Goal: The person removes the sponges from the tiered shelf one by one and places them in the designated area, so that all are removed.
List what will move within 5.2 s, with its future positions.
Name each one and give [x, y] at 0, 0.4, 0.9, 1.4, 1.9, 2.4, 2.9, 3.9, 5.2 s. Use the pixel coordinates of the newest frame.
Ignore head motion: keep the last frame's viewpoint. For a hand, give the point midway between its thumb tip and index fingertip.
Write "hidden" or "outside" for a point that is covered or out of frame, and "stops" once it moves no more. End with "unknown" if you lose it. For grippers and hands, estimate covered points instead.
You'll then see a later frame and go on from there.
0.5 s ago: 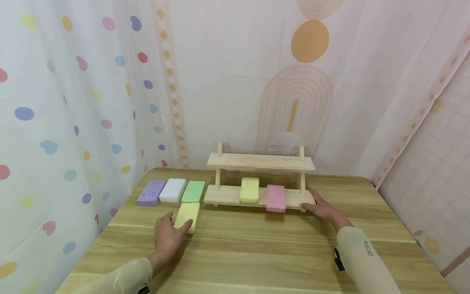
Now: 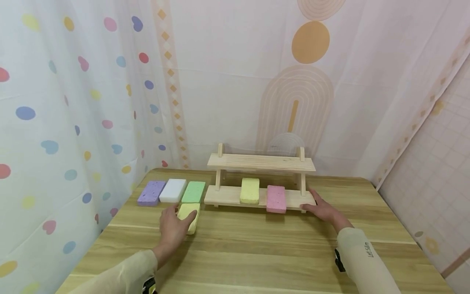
yellow sponge: [250, 190] [250, 190] [250, 190] [250, 190] [250, 190] [250, 190] [250, 189] [249, 189] [237, 191]
left hand: [177, 207] [185, 201] [202, 196] [217, 193] [227, 193] [235, 195] [239, 195] [238, 194] [225, 195]

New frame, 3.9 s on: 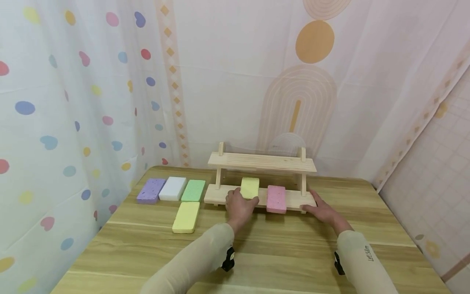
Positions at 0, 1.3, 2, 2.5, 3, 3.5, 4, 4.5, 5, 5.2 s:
yellow sponge: [250, 189] [237, 191] [223, 193] [223, 197] [220, 196] [211, 198] [193, 195] [172, 196] [163, 203] [162, 206]
left hand: [238, 193] [225, 194] [212, 197] [211, 201] [207, 200] [198, 202] [180, 199] [159, 201] [152, 208] [152, 211]

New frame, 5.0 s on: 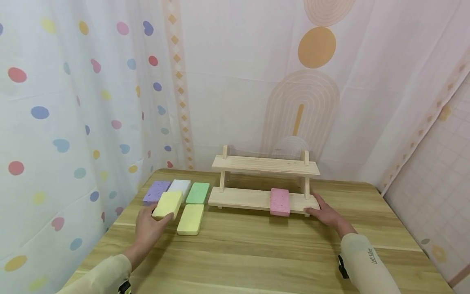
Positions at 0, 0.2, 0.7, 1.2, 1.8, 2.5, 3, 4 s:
yellow sponge: [168, 204] [167, 207] [168, 213] stops
left hand: [158, 209] [157, 213] [157, 217] [153, 214] [167, 204] [194, 194] [222, 194] [254, 203]

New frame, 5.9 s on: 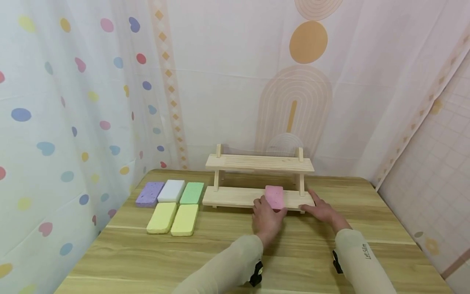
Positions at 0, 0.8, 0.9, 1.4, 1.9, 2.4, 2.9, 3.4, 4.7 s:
pink sponge: [274, 198] [263, 196] [259, 196] [232, 196] [206, 198] [179, 200] [150, 207] [139, 212] [135, 216]
left hand: [265, 203] [252, 200] [248, 199] [221, 198] [194, 201] [167, 203] [139, 211] [126, 216] [122, 220]

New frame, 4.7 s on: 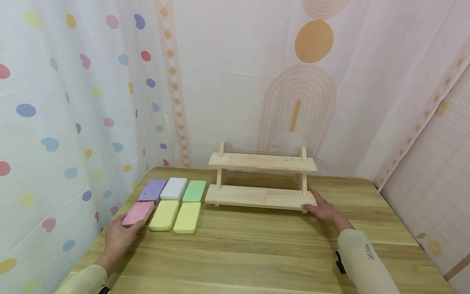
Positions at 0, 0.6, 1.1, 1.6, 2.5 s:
left hand: [125, 217] [126, 218] [125, 220] [124, 217] [140, 200]

